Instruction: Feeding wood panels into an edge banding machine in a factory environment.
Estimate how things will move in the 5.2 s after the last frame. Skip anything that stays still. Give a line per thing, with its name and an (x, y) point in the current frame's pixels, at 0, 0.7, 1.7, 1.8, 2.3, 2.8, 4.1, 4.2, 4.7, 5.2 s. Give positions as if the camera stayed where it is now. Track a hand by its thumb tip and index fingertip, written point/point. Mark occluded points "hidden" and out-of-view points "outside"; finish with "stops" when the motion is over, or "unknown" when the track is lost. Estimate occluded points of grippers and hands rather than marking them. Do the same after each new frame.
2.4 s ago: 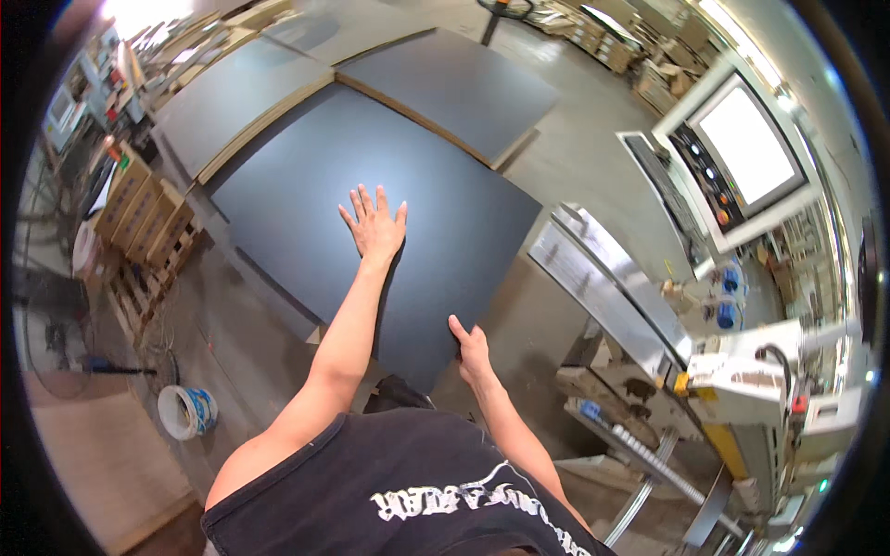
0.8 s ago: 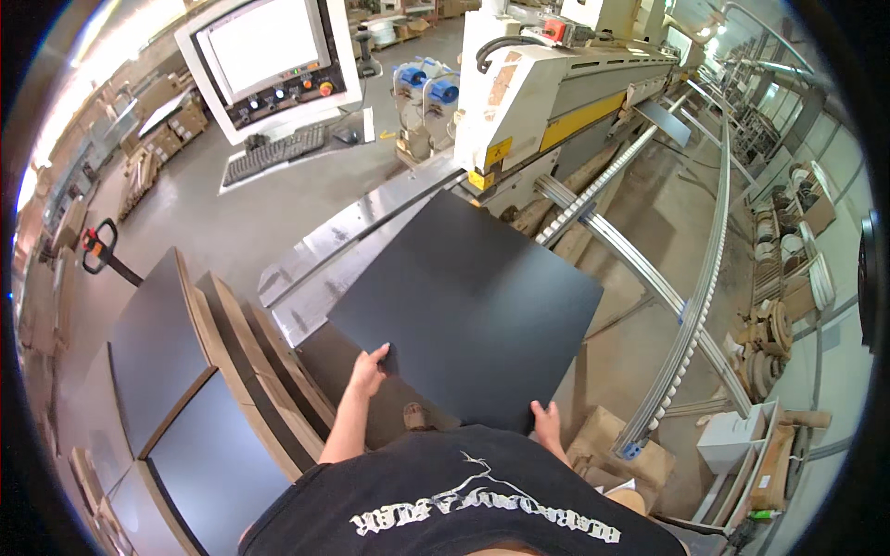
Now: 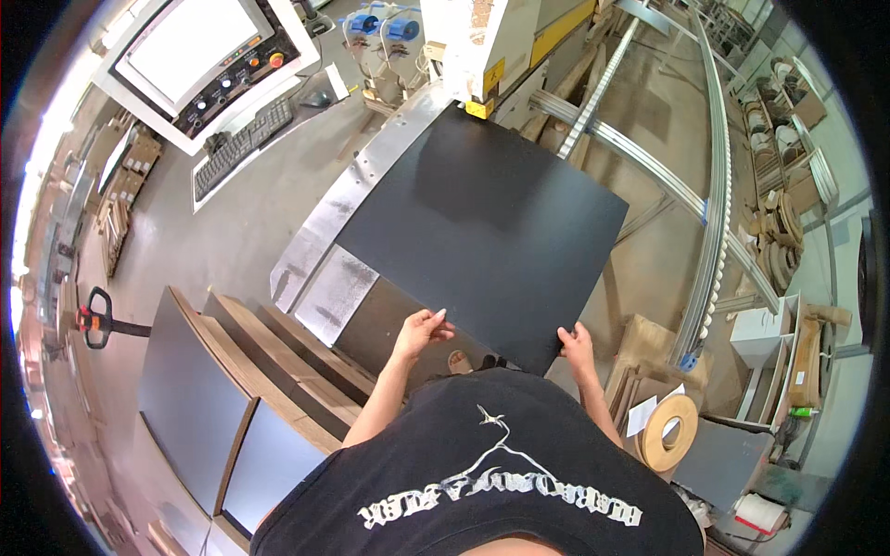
dark gray laminated wood panel: (484, 229) (496, 209) (526, 159) (520, 160) (502, 172) (514, 170) (592, 109) (586, 103) (699, 44) (699, 44)
left hand: (441, 311)/(443, 322) (439, 295)/(443, 310) (445, 272)/(451, 289) (446, 272)/(451, 289) (437, 261)/(439, 278) (439, 251)/(440, 267) (503, 156)/(505, 163) (476, 176)/(479, 182) (428, 257)/(422, 252) (367, 343)/(353, 338)
right hand: (559, 329)/(561, 330) (560, 314)/(572, 313) (572, 292)/(584, 298) (572, 292)/(583, 299) (576, 291)/(586, 296) (579, 278)/(590, 289) (639, 175)/(628, 177) (633, 182)/(616, 182) (527, 202)/(523, 204) (431, 252)/(428, 256)

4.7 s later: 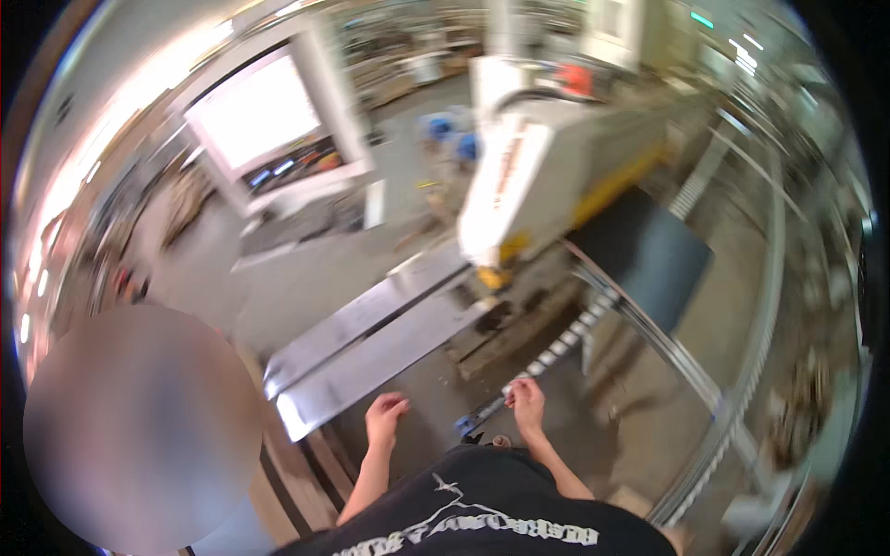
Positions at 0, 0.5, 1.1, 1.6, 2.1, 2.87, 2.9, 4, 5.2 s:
dark gray laminated wood panel: (216, 469) (216, 469) (216, 548) (222, 540) (233, 528) (285, 542) (289, 541) (467, 465) (452, 428)
left hand: (403, 402)/(400, 395) (315, 451)/(306, 441) (244, 547)/(243, 546) (250, 555)/outside outside outside outside (358, 421)/(355, 419) (386, 446)/(380, 455)
right hand: (517, 384)/(512, 384) (399, 404)/(396, 406) (250, 537)/(241, 532) (272, 553)/(251, 542) (291, 547)/(272, 539) (359, 494)/(363, 487) (367, 493)/(373, 487) (562, 527)/(558, 524) (493, 518)/(496, 519)

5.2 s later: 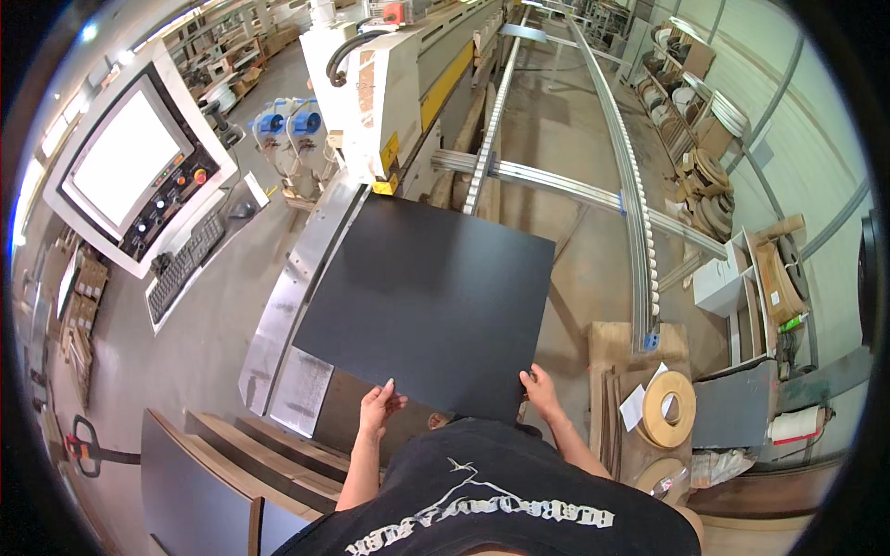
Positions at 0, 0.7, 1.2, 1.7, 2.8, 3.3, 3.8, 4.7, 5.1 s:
dark gray laminated wood panel: (431, 299) (408, 305) (410, 294) (429, 245) (482, 157) (521, 57) stops
dark gray laminated wood panel: (282, 528) (282, 528) (282, 528) (282, 528) (282, 528) (282, 528) (282, 528) outside outside
left hand: (390, 382)/(392, 394) (387, 375)/(391, 388) (388, 372)/(393, 385) (396, 324)/(404, 342) (432, 208)/(439, 221) (405, 263)/(412, 272) (337, 381)/(346, 380) outside (327, 555)/outside
right hand: (521, 372)/(524, 373) (512, 361)/(520, 362) (512, 356)/(522, 351) (518, 313)/(531, 311) (529, 203)/(541, 209) (533, 230)/(526, 237) (407, 306)/(405, 304) (396, 408)/(391, 406) (390, 499)/(391, 496)

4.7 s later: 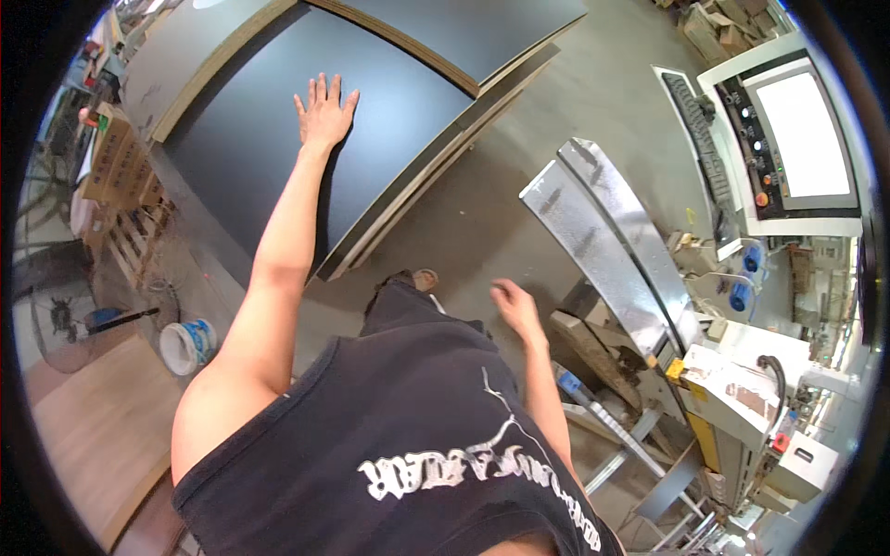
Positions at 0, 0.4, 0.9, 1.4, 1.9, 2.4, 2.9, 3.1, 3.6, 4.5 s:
dark gray laminated wood panel: (306, 132) (311, 143) (313, 151) (350, 235) (525, 362) (556, 418) (568, 398) (567, 391) (588, 378) (613, 397)
left hand: (355, 96)/(334, 77) (361, 123)/(341, 99) (325, 207)/(314, 185) (292, 312)/(311, 310) (388, 352)/(400, 347) (508, 347)/(516, 339) (547, 305)/(542, 297) (543, 298)/(532, 291) (528, 304)/(514, 299) (565, 319)/(549, 315)
right hand: (495, 292)/(496, 284) (410, 244)/(406, 241) (352, 249)/(354, 261) (463, 279)/(453, 281) (555, 430)/(545, 429) (475, 480)/(468, 475) (458, 454)/(447, 456) (456, 452)/(453, 456) (471, 434)/(471, 433) (512, 437)/(508, 442)

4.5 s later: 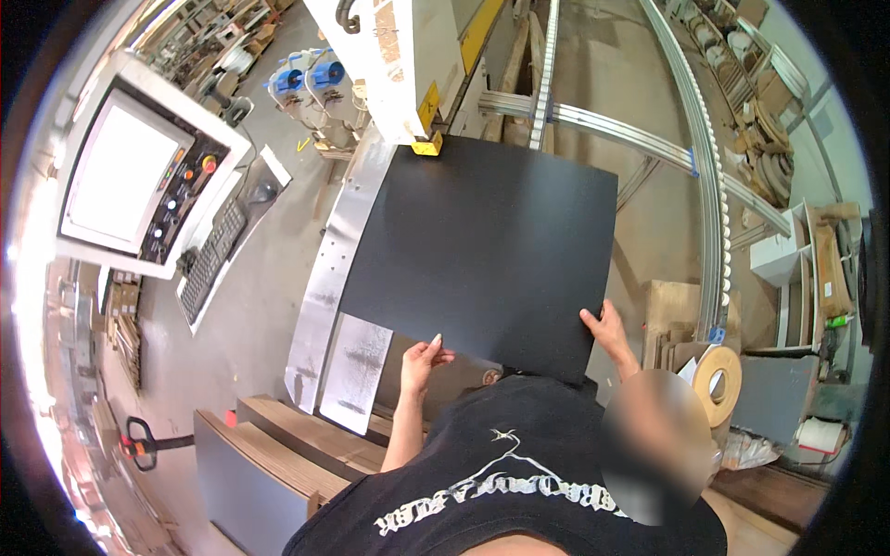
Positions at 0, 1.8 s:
dark gray laminated wood panel: (484, 253) (536, 67)
left hand: (438, 336)/(443, 349) (437, 304)/(446, 308)
right hand: (584, 310)/(593, 301) (549, 271)/(543, 269)

